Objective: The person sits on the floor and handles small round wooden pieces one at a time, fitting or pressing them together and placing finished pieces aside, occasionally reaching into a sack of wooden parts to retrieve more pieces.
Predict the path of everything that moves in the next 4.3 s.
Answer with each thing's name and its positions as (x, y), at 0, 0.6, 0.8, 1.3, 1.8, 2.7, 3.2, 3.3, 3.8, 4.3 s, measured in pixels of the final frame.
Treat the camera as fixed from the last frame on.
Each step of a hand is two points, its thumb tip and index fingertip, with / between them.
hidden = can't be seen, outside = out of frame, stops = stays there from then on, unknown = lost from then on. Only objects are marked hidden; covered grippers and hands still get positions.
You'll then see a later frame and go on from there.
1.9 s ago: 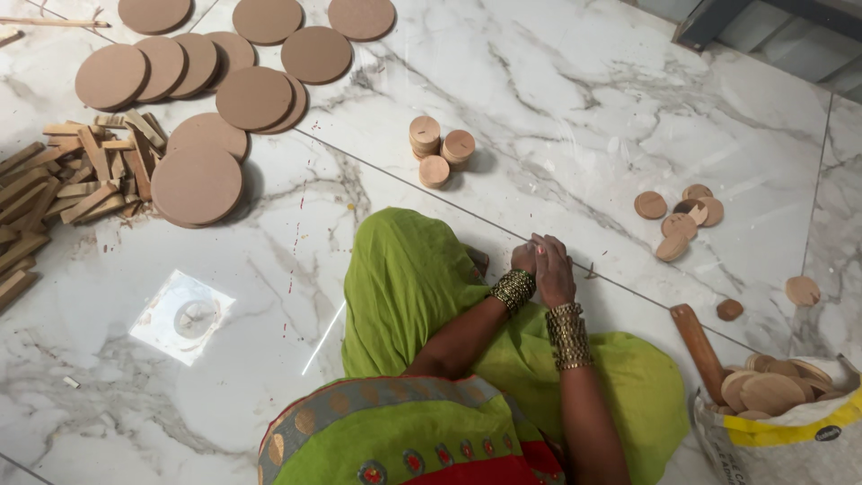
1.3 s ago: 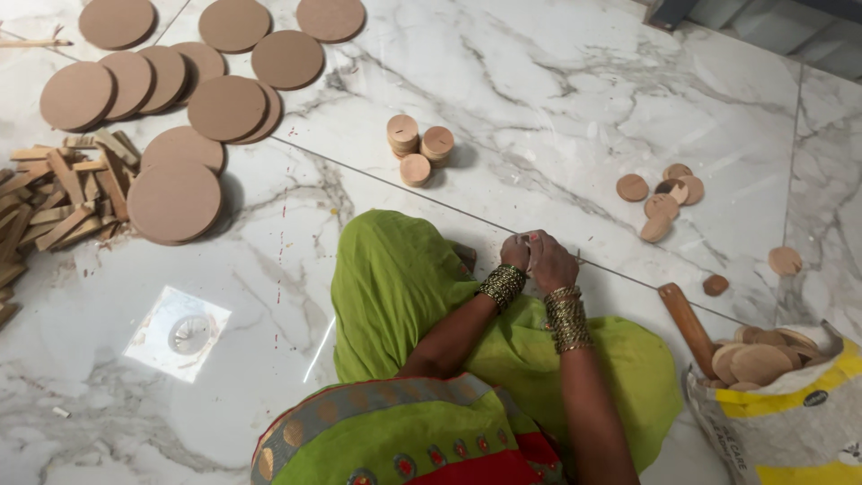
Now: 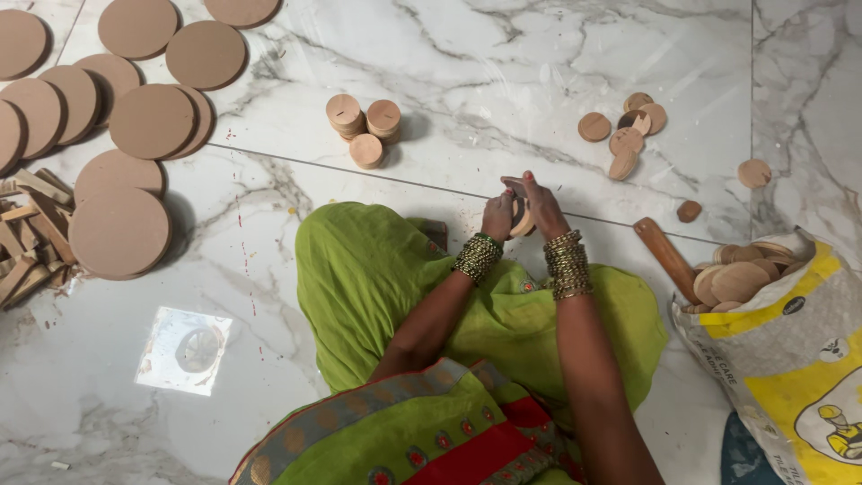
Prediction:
small wooden disc with dark patch: (521, 220) (520, 221) (516, 215) (506, 203) (511, 212) (502, 203) (503, 200) (504, 199) (505, 196) (454, 174)
piece of sandpaper: (513, 186) (511, 187) (505, 208) (521, 208) (511, 185) (510, 208) (492, 206) (499, 209) (532, 221) (511, 211)
left hand: (513, 178)/(524, 197) (511, 183)/(522, 195) (521, 193)/(510, 196) (480, 178)/(509, 193) (492, 180)/(501, 177) (486, 174)/(513, 198) (498, 176)/(510, 197) (510, 180)/(511, 197) (492, 170)/(519, 191) (470, 158)/(442, 161)
right hand: (521, 167)/(494, 176) (515, 167)/(502, 168) (498, 198)/(509, 174) (512, 208)/(519, 187) (519, 184)/(497, 182) (505, 204)/(511, 185) (494, 211)/(503, 181) (498, 207)/(500, 181) (547, 199)/(536, 185) (512, 219)/(504, 198)

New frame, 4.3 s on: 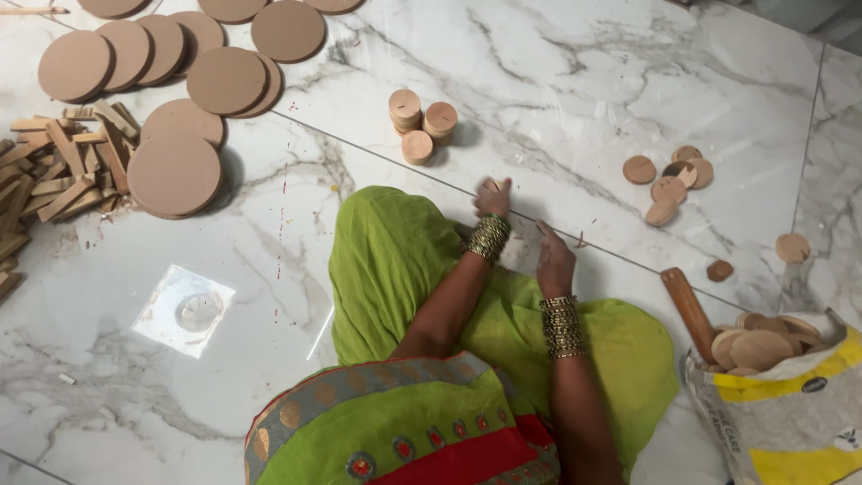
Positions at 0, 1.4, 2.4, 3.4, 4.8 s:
small wooden disc with dark patch: (496, 186) (416, 139) stops
small plain wooden disc: (661, 212) (661, 212) (624, 216) (529, 225) (527, 219)
piece of sandpaper: (544, 232) (678, 277) (659, 251) (539, 222) hidden
left hand: (515, 173)/(487, 172) (548, 210)/(534, 174) (641, 222)/(637, 197) (531, 199)/(539, 210) (520, 191)/(536, 196)
right hand: (544, 240)/(540, 218) (689, 266)/(689, 251) (671, 238)/(674, 224) (548, 238)/(548, 209) (534, 227)/(533, 202)

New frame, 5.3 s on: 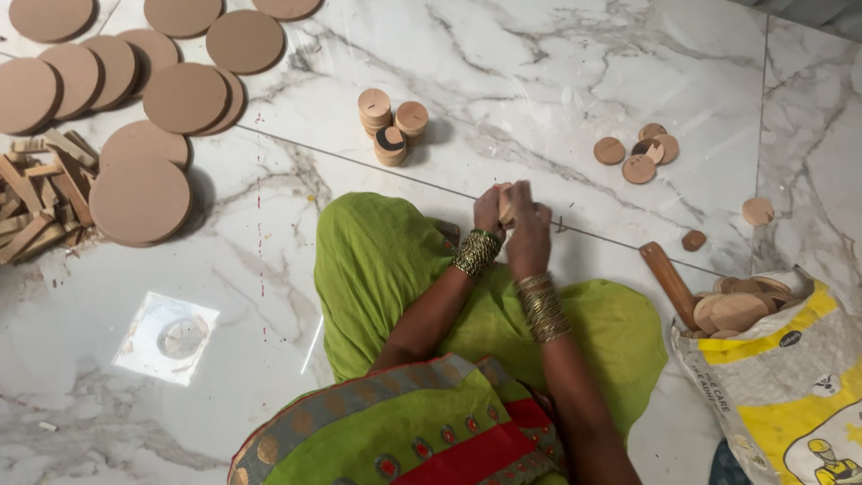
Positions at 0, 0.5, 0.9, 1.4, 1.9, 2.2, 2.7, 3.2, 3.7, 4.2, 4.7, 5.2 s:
small plain wooden disc: (505, 203) (500, 201) (520, 211) (519, 220) (518, 228) (515, 225) (511, 221) (508, 217) hidden hidden hidden hidden
piece of sandpaper: hidden hidden hidden (508, 223) (509, 224) (509, 225) (516, 220) (548, 211) hidden hidden hidden hidden
left hand: (506, 180)/(516, 188) (502, 183)/(513, 188) (510, 176)/(528, 193) (530, 202)/(524, 208) (519, 193)/(509, 194) (527, 195)/(526, 204) (505, 186)/(521, 208) (490, 188)/(516, 198) (535, 206)/(526, 213) (511, 198)/(522, 215) (512, 197)/(522, 213) (519, 201)/(513, 212)
right hand: (521, 222)/(523, 190) (515, 224)/(515, 187) (537, 219)/(533, 181) (527, 205)/(523, 193) (527, 194)/(517, 185) (526, 205)/(521, 185) (508, 214)/(535, 215) (536, 219)/(549, 196) (511, 227)/(526, 188) (515, 224)/(508, 193) (517, 206)/(512, 183) (530, 211)/(529, 188)

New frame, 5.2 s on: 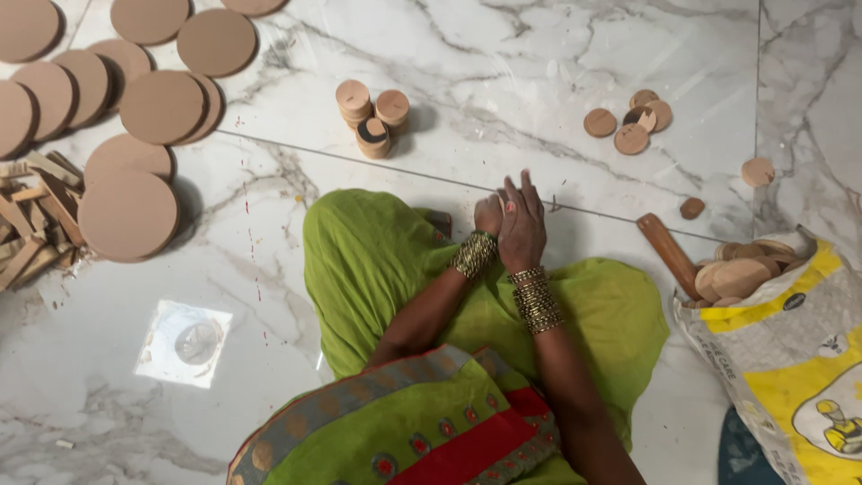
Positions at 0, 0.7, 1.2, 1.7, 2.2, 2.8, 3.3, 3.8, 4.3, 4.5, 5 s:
small plain wooden disc: hidden (513, 202) (517, 217) (512, 214) (506, 210) hidden hidden (511, 217) (520, 218) (512, 220) (512, 214)
piece of sandpaper: hidden hidden (512, 185) (509, 185) hidden hidden hidden hidden hidden (513, 193) (527, 216)
left hand: (509, 183)/(505, 194) (511, 184)/(521, 204) (503, 178)/(515, 196) (499, 180)/(512, 193) (493, 170)/(512, 189) (519, 189)/(516, 199) (507, 179)/(503, 183) (506, 182)/(505, 185) (512, 176)/(523, 193) (487, 177)/(515, 200) (497, 170)/(512, 197)
right hand: (519, 193)/(517, 169) (507, 200)/(513, 183) (522, 168)/(490, 177) (514, 178)/(493, 175) (520, 184)/(510, 175) (517, 190)/(511, 183) (497, 187)/(500, 158) (497, 185)/(489, 176) (518, 175)/(499, 174) (534, 178)/(512, 171) (541, 198)/(537, 177)

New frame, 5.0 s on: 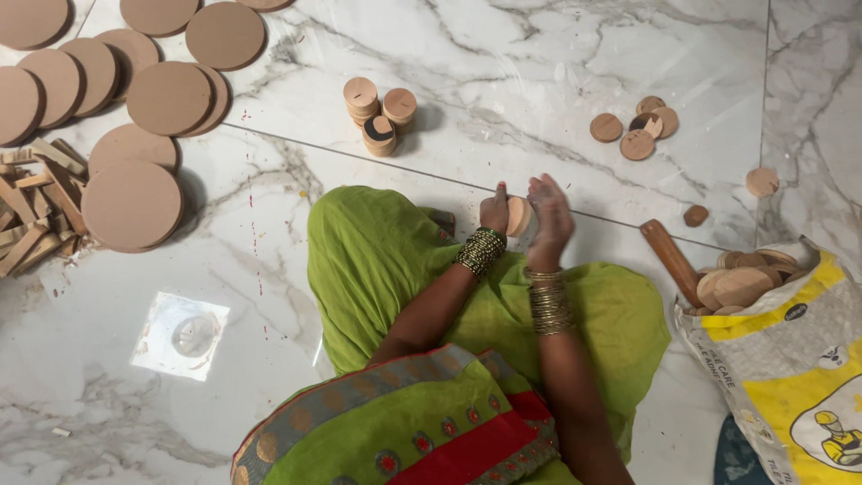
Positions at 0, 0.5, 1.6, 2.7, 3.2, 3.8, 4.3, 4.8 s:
small plain wooden disc: (517, 216) (519, 210) (502, 202) (487, 198) (496, 200) (434, 155) (380, 116) (378, 118)
piece of sandpaper: (533, 218) hidden hidden hidden hidden (572, 198) (581, 202) (584, 203)
left hand: (504, 172)/(518, 199) (505, 174)/(520, 199) (497, 173)/(514, 199) (466, 164)/(495, 185) (472, 167)/(496, 175) (471, 128)/(472, 131) (397, 119)/(353, 99) (385, 126)/(346, 99)
right hand: (548, 201)/(545, 179) (526, 207)/(518, 185) (507, 195)/(517, 167) (507, 229)/(502, 208) (519, 218)/(517, 196) (574, 203)/(573, 184) (587, 209)/(584, 188) (591, 207)/(590, 188)

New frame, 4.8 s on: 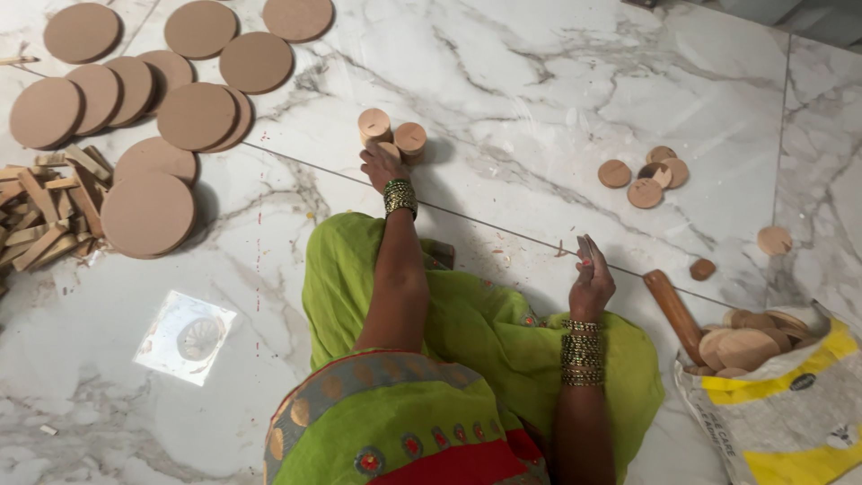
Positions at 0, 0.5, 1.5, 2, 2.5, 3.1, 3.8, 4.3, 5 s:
small plain wooden disc: (614, 174) (614, 174) (544, 203) (504, 220) (495, 235) (498, 236) (512, 258) (519, 260) (498, 240)
piece of sandpaper: (585, 251) (643, 278) (616, 263) (564, 251) hidden hidden hidden (516, 227) hidden
left hand: (394, 158)/(359, 131) (550, 219)/(565, 176) (562, 238)/(554, 210) (497, 188)/(520, 207) (489, 209)/(508, 228) (491, 214)/(508, 235) (498, 218)/(515, 233) (507, 220)/(520, 226) (490, 218)/(505, 219)
right hand: (591, 255)/(591, 236) (655, 269)/(658, 258) (625, 256)/(623, 243) (576, 241)/(569, 227) (486, 274)/(487, 250) (496, 264)/(504, 239) (508, 238)/(492, 230) (524, 228)/(505, 213) (508, 251)/(515, 222)

